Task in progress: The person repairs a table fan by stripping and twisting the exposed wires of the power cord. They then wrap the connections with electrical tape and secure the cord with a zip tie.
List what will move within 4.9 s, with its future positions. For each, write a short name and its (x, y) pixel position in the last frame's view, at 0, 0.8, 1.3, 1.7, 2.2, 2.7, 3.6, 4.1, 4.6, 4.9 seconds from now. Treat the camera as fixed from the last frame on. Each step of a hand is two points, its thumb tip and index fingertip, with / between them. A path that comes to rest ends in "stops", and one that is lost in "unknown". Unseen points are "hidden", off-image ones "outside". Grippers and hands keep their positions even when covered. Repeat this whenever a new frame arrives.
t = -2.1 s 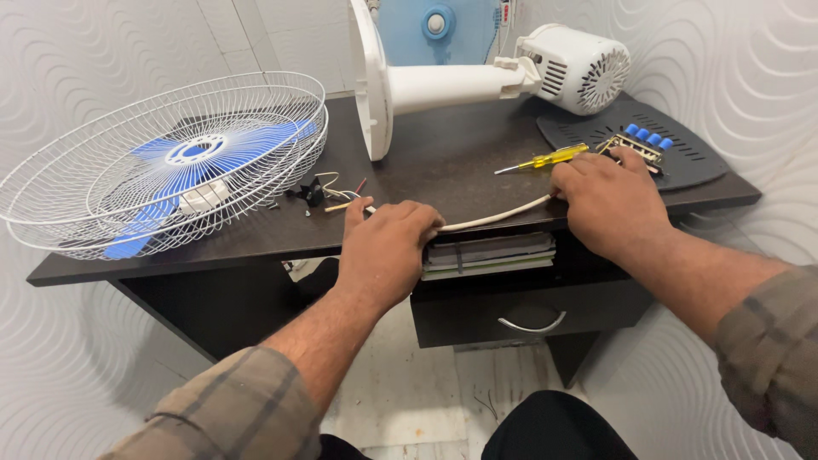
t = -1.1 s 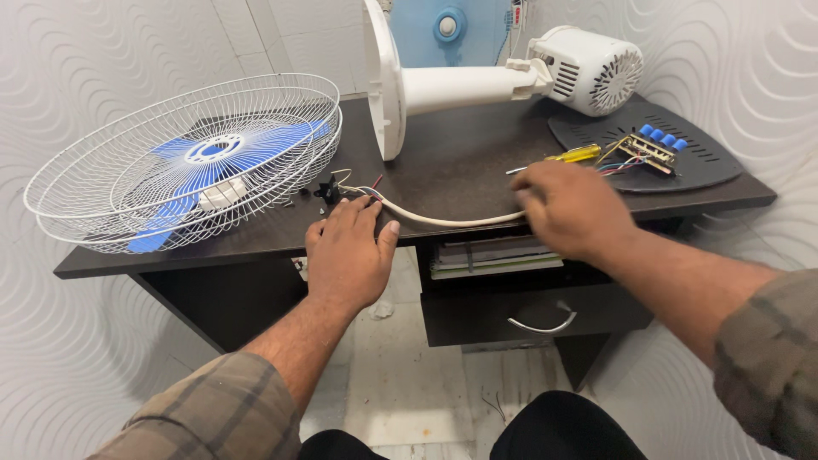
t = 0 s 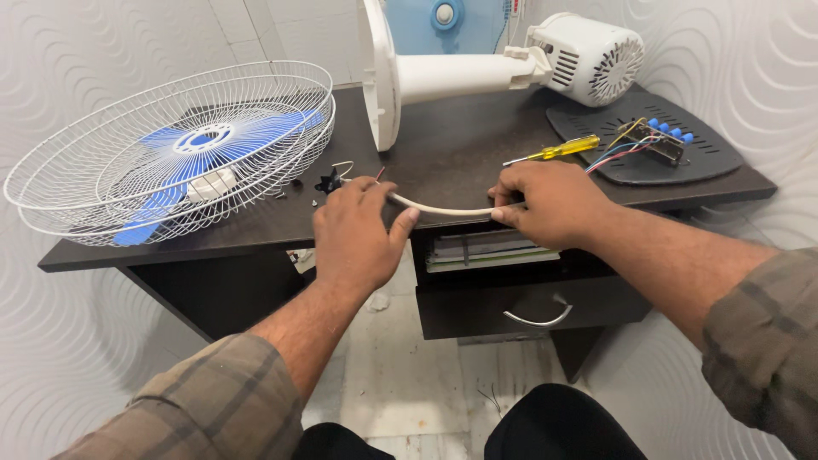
left hand: (413, 212)/(391, 186) (401, 221)/(370, 190) (459, 257)/(450, 205) (442, 247)/(428, 201) (433, 222)/(431, 206) (434, 218)/(428, 222) (440, 226)/(428, 230) (428, 197)/(449, 246) (423, 223)/(439, 237) (408, 200)/(426, 216)
right hand: (495, 217)/(505, 206) (500, 218)/(511, 209) (495, 220)/(502, 209) (574, 167)/(559, 149) (572, 190)/(553, 184) (573, 187)/(566, 187) stops

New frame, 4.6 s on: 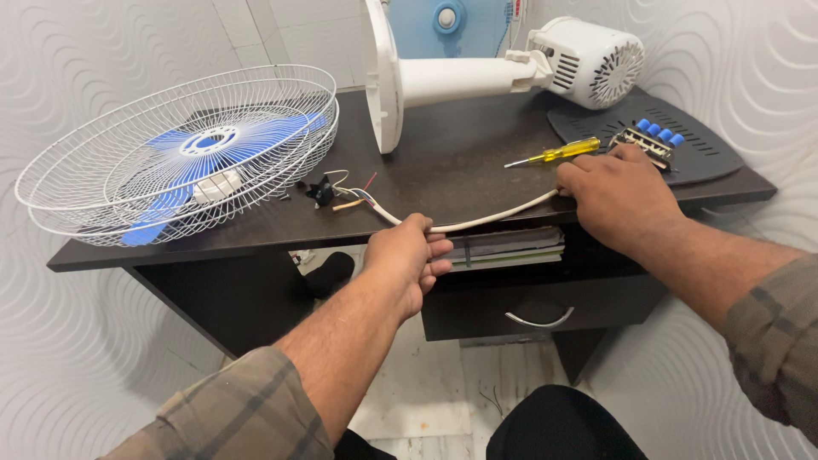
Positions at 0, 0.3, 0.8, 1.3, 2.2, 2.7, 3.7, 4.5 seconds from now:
white fan cord with attached switches: (481, 221) (471, 206) (471, 206) (472, 212) (479, 213) (483, 206) (482, 205) (484, 200)
left hand: (424, 225)/(440, 239) (409, 202)/(427, 218) (409, 203)/(418, 212) (400, 197)/(399, 216) (428, 225)/(421, 217) (420, 213)/(411, 207) (422, 216)/(411, 205) (444, 232)/(413, 179)
right hand: (580, 191)/(570, 191) (578, 192)/(567, 190) (580, 194)/(566, 193) (578, 193)/(567, 191) (577, 188)/(574, 187) (588, 183)/(590, 182) stops

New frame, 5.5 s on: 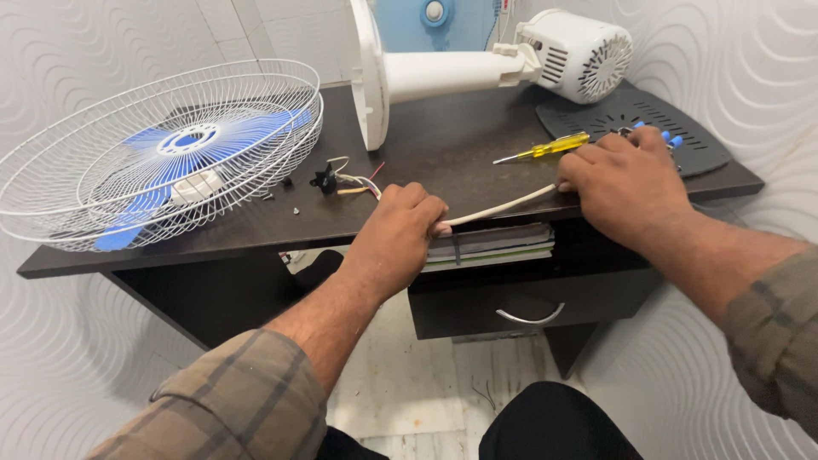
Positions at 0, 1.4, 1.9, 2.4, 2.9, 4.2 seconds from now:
white fan cord with attached switches: (488, 213) (475, 209) (495, 213) (475, 214) (471, 206) (455, 197)
left hand: (449, 223)/(443, 218) (417, 266)/(401, 194) (379, 212)/(366, 171) (391, 205)/(397, 181) (395, 200)/(398, 190) (435, 202)/(429, 201)
right hand: (578, 180)/(576, 184) (508, 225)/(505, 179) (532, 203)/(548, 197) (486, 211)/(493, 197) (484, 211)/(496, 208) (465, 203)/(466, 202)

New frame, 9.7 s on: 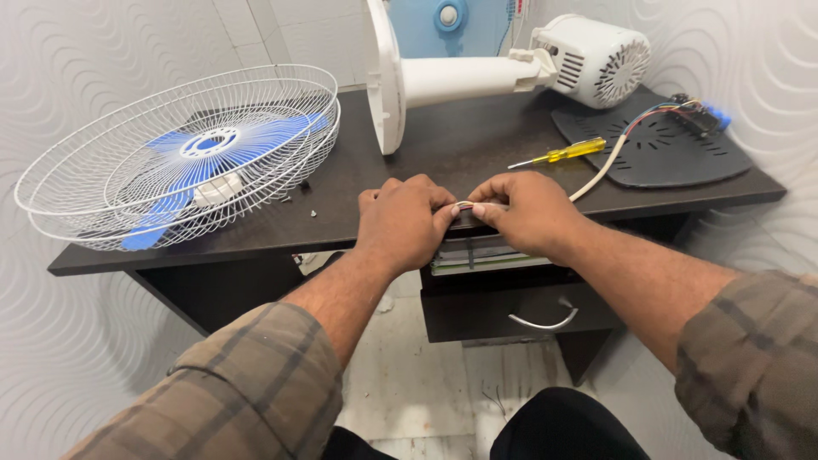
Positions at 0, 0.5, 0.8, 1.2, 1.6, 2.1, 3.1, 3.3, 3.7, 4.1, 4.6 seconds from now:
white fan cord with attached switches: (467, 204) (467, 206) (469, 207) (472, 208) (472, 208) (469, 207) (471, 213) (470, 210) (479, 214) (470, 208) (491, 194)
left hand: (457, 208)/(454, 210) (454, 212)/(456, 204) (467, 213)/(461, 214) (463, 214)/(460, 215) (466, 213)/(460, 214) (463, 213)/(458, 214) (463, 219)/(459, 218) (461, 216)/(459, 215) (462, 219)/(458, 218) (464, 214)/(459, 215) (403, 214)/(403, 170)
right hand: (475, 211)/(476, 210) (474, 208)/(478, 211) (473, 210)/(476, 213) (481, 213)/(487, 214) (479, 211)/(486, 215) (475, 209)/(483, 214) (479, 218)/(488, 217) (478, 211)/(483, 216) (478, 224)/(483, 217) (476, 207)/(483, 214) (504, 204)/(511, 200)

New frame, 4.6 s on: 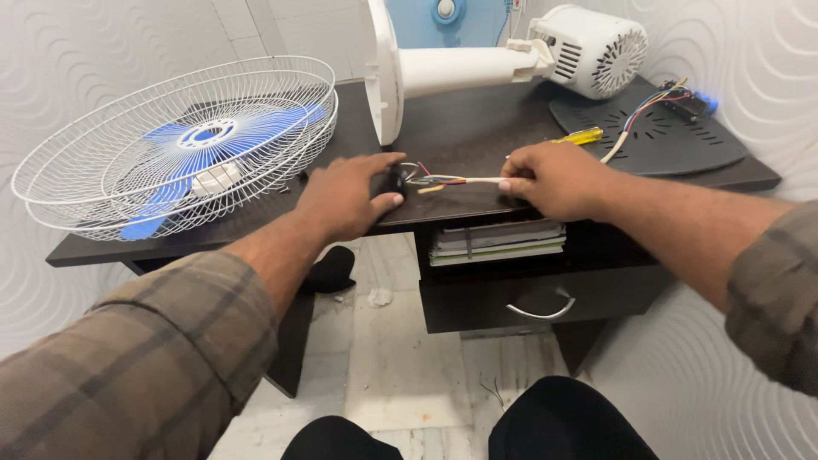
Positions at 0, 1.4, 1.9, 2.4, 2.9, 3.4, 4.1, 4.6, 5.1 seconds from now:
white fan cord with attached switches: (488, 180) (508, 183) (505, 182) (480, 185) (466, 187) stops
left hand: (401, 200)/(401, 156) (441, 196)/(441, 149) (433, 184)/(430, 179) (427, 191)/(429, 182) (428, 198)/(429, 187) (432, 200)/(438, 186) (439, 178)/(443, 148) (448, 181)/(448, 179) (453, 184)/(452, 185)
right hand: (502, 190)/(509, 186) (516, 199)/(521, 189) (520, 193)/(524, 187) (478, 196)/(484, 185) (475, 188)/(480, 186) (475, 194)/(480, 194) (477, 189)/(479, 189) (477, 189)/(482, 183) (476, 185)/(478, 182)

